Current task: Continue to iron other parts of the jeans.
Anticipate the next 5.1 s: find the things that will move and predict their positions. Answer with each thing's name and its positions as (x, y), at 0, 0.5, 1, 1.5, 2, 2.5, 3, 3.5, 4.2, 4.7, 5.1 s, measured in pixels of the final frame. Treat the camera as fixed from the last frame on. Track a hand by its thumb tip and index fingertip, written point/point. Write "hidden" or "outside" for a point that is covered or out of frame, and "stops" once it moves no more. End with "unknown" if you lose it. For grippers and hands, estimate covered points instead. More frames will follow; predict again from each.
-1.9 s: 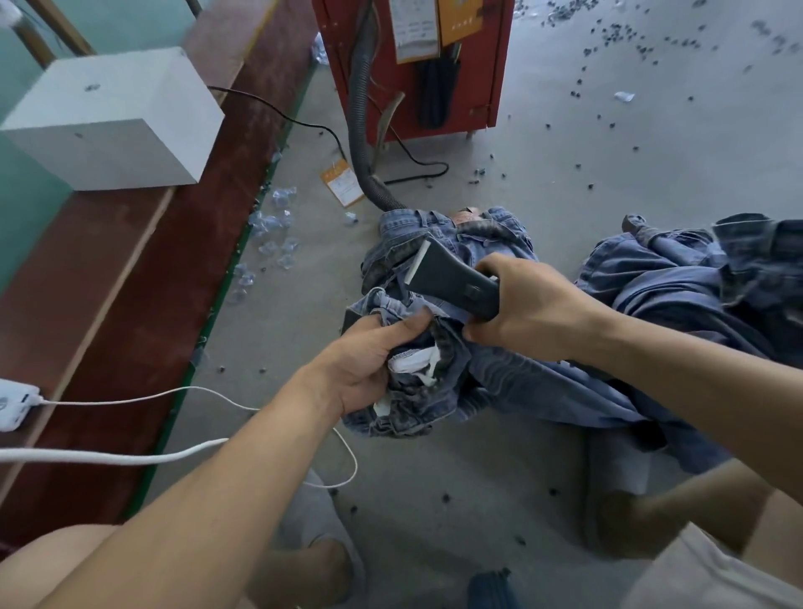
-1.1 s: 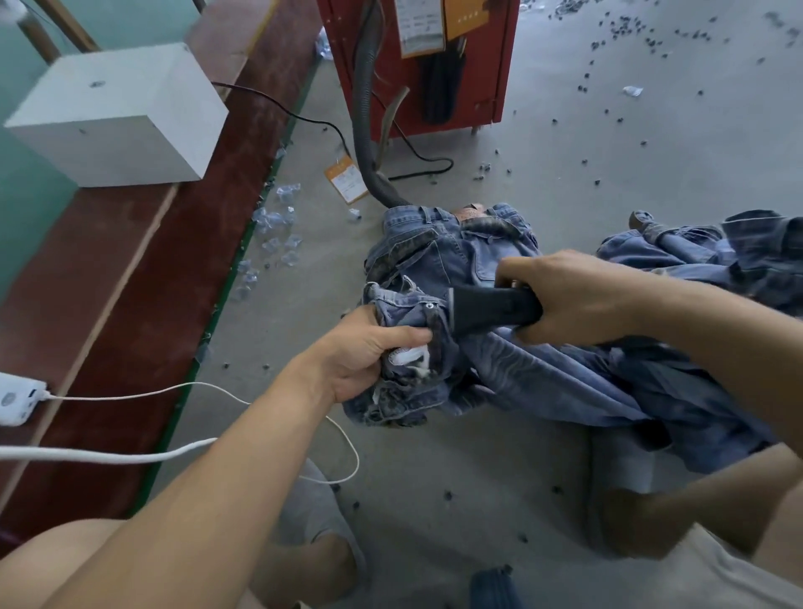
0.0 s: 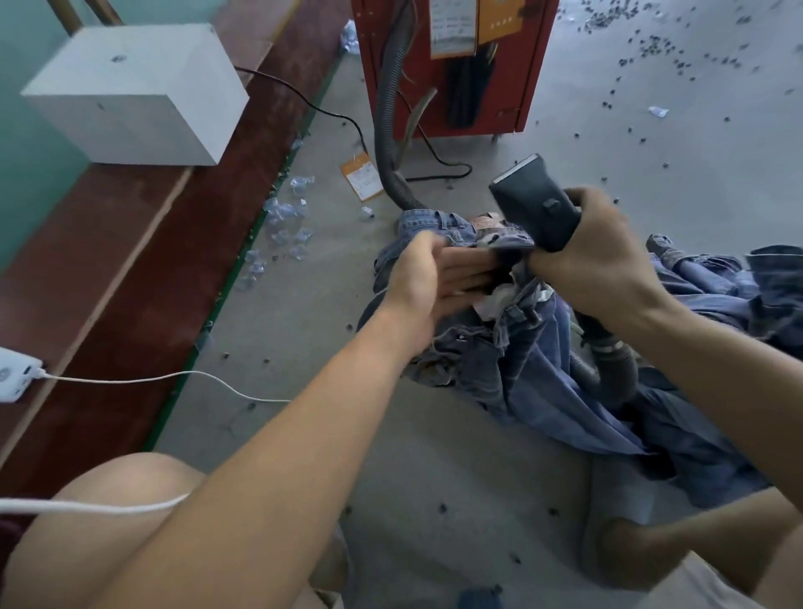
black handheld steam iron with hose: (542, 210) (594, 201) (641, 177) (632, 197) (595, 272) (596, 243) (607, 279) (587, 317) (594, 303) (561, 318) (540, 322)
pair of blue jeans: (508, 333) (502, 316) (543, 316) (549, 350) (500, 334) (513, 327) (507, 335) (508, 341) (509, 345) (502, 349) (512, 362)
left hand: (441, 244)/(485, 260) (451, 343)/(456, 330) (544, 367)/(524, 360) (590, 312)/(585, 322) (483, 277)/(483, 279) (508, 278)/(501, 286) (491, 293)/(497, 305) (486, 307)/(507, 293) (491, 310)/(508, 298) (493, 320)/(506, 312) (492, 326)/(510, 310)
right hand: (533, 258)/(552, 202) (562, 253)/(589, 206) (604, 230)/(609, 198) (600, 243)/(605, 214) (593, 310)/(608, 289) (591, 279)/(607, 266) (612, 316)/(605, 288) (605, 343)/(591, 321) (615, 334)/(595, 312) (583, 345)/(566, 322) (565, 350)/(547, 324)

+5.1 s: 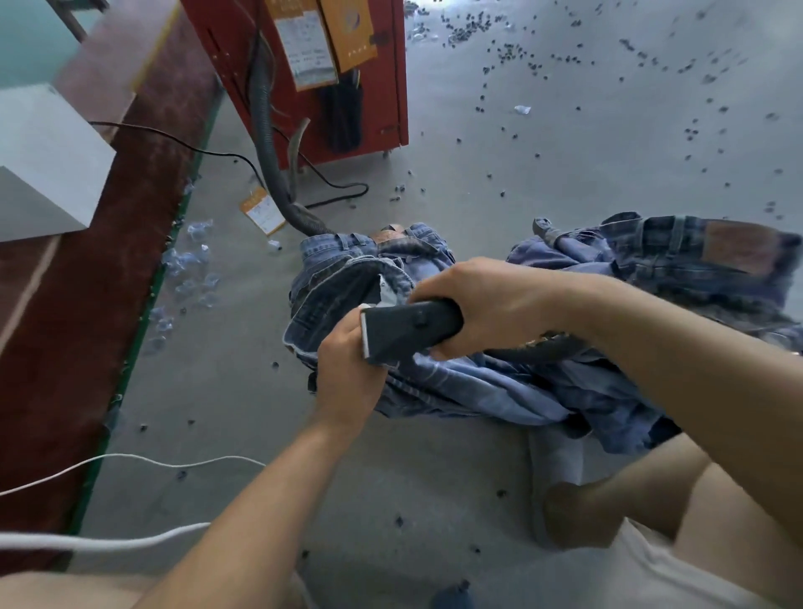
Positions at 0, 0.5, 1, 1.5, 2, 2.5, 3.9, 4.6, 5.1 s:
black handheld steam iron with hose: (412, 328) (452, 263) (477, 256) (492, 257) (529, 210) (434, 302) (413, 263) (447, 228) (387, 322)
pair of blue jeans: (408, 368) (423, 366) (417, 368) (427, 373) (438, 377) (437, 396) (402, 408) (351, 367) (357, 405)
left hand: (384, 338)/(394, 320) (421, 339)/(411, 309) (316, 359)/(275, 347) (346, 337)/(356, 352) (353, 329)/(376, 307) (355, 337)/(374, 332) (356, 313)/(373, 319) (297, 334)/(336, 355) (310, 317)/(353, 337)
right hand: (438, 349)/(418, 328) (440, 302)/(460, 307) (473, 314)/(485, 304) (501, 315)/(504, 300) (512, 234)/(535, 217) (436, 323)/(457, 304) (433, 321)/(420, 259) (451, 285)/(465, 250) (393, 349)/(412, 325)

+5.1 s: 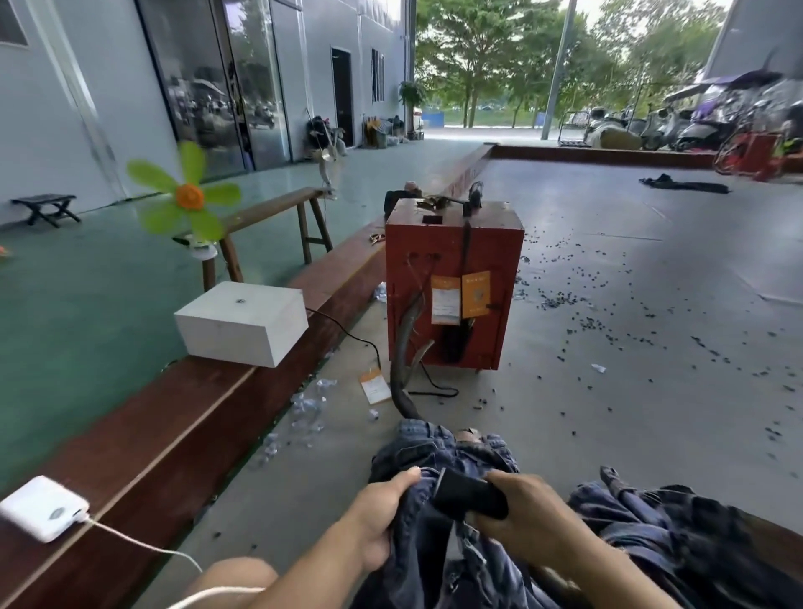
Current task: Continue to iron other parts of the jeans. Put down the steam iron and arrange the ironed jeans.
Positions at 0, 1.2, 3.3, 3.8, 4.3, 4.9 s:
black handheld steam iron with hose: (469, 495) (519, 426) hidden hidden hidden (494, 423)
pair of blue jeans: (433, 552) outside outside hidden hidden (461, 547)
left hand: (421, 474)/(442, 499) (413, 539)/(413, 550) unknown
right hand: (470, 515)/(485, 504) (536, 460)/(523, 418) unknown

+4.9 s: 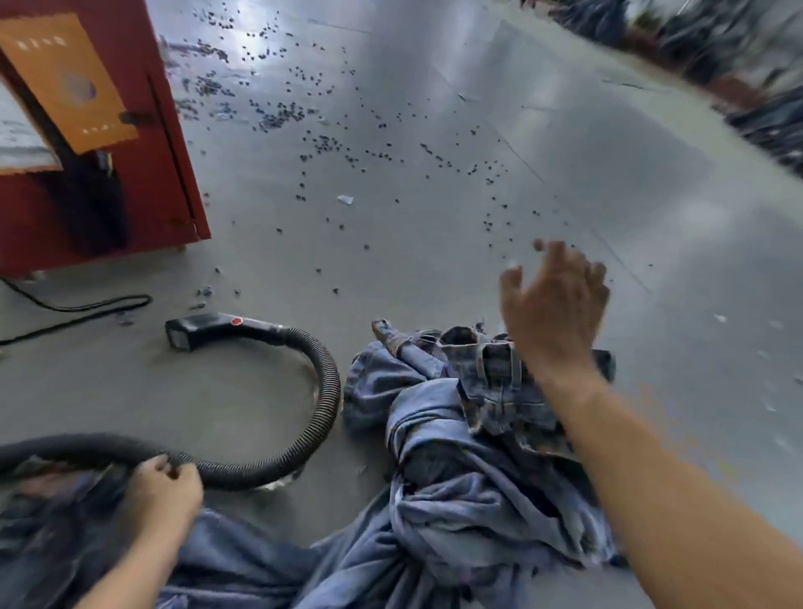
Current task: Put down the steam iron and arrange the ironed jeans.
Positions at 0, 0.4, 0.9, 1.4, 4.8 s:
pair of blue jeans: (213, 559) outside outside outside hidden
tied bundle of blue jeans: (470, 458) (526, 487) (522, 495) (529, 475) hidden
left hand: (186, 476)/(181, 484) (327, 426)/(331, 441) outside (412, 475)/(389, 443) unknown
right hand: (510, 267)/(544, 255) (422, 552)/(441, 517) (524, 469)/(539, 467) (491, 486)/(494, 479) unknown

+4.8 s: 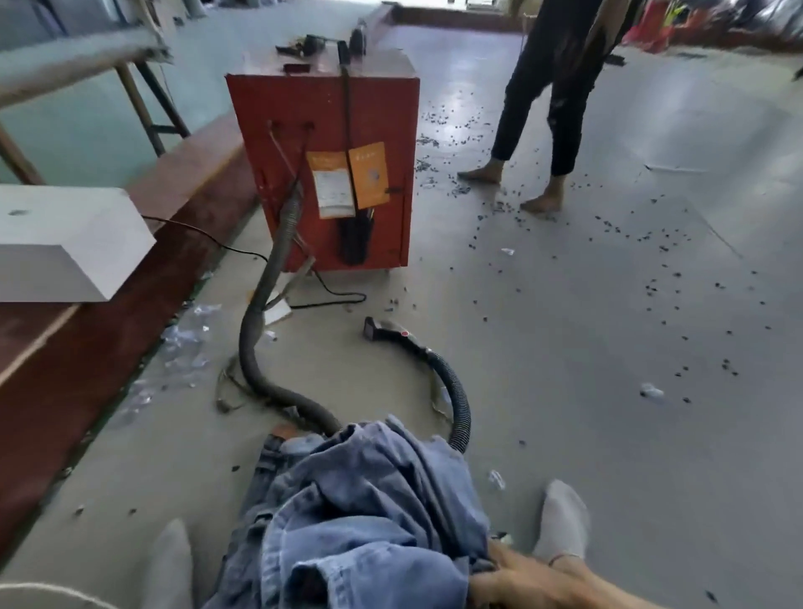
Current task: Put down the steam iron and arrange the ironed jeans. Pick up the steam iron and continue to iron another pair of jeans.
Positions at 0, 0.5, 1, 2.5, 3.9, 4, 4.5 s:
black handheld steam iron with hose: (391, 333) (391, 333) (395, 330) (419, 338) (361, 369) (354, 365) (307, 365)
tied bundle of blue jeans: hidden hidden (331, 396) (322, 547) (306, 525) (298, 526) (283, 532)

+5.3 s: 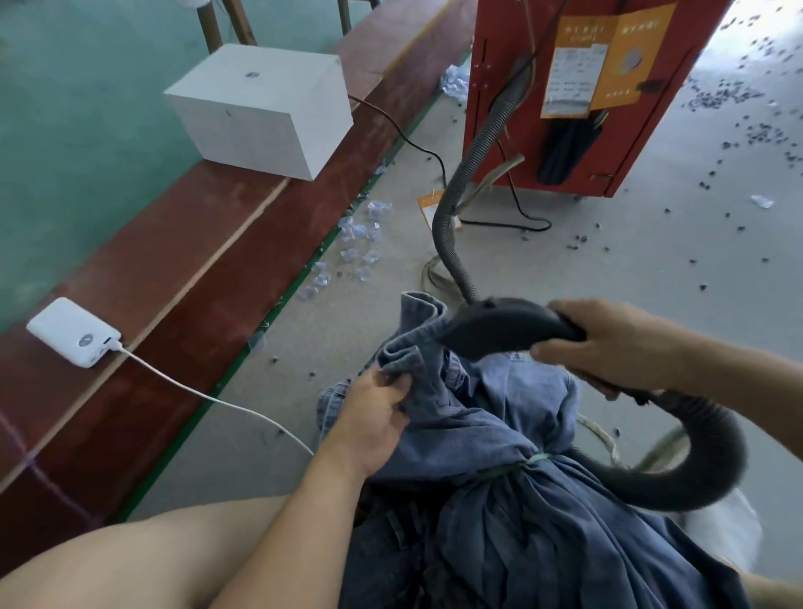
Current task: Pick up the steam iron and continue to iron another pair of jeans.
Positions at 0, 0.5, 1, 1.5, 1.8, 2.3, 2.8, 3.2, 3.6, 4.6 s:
black handheld steam iron with hose: (508, 326) (493, 329) (509, 269) (541, 307) (555, 284) (566, 294) (612, 317) (674, 260) (654, 358) (612, 335)
tied bundle of blue jeans: (489, 471) (494, 477) (491, 479) (483, 485) (493, 491) (503, 489) (510, 476) (514, 486) (518, 495) (514, 485)
left hand: (414, 376)/(428, 357) (421, 382)/(444, 356) (447, 416)/(478, 385) (352, 411)/(350, 413) (431, 571)/(414, 573) (422, 353)/(442, 320) (524, 385)/(511, 333) (469, 449)/(501, 432) (505, 414)/(457, 418) (425, 401)/(427, 366)
right hand: (529, 347)/(542, 345) (515, 347)/(526, 349) (528, 298)/(537, 300) (565, 335)/(577, 336) (576, 312)/(587, 313) (588, 327)/(603, 326) (647, 351)/(647, 347) (700, 310)/(706, 312) (684, 388)/(691, 380) (633, 367)/(644, 355)

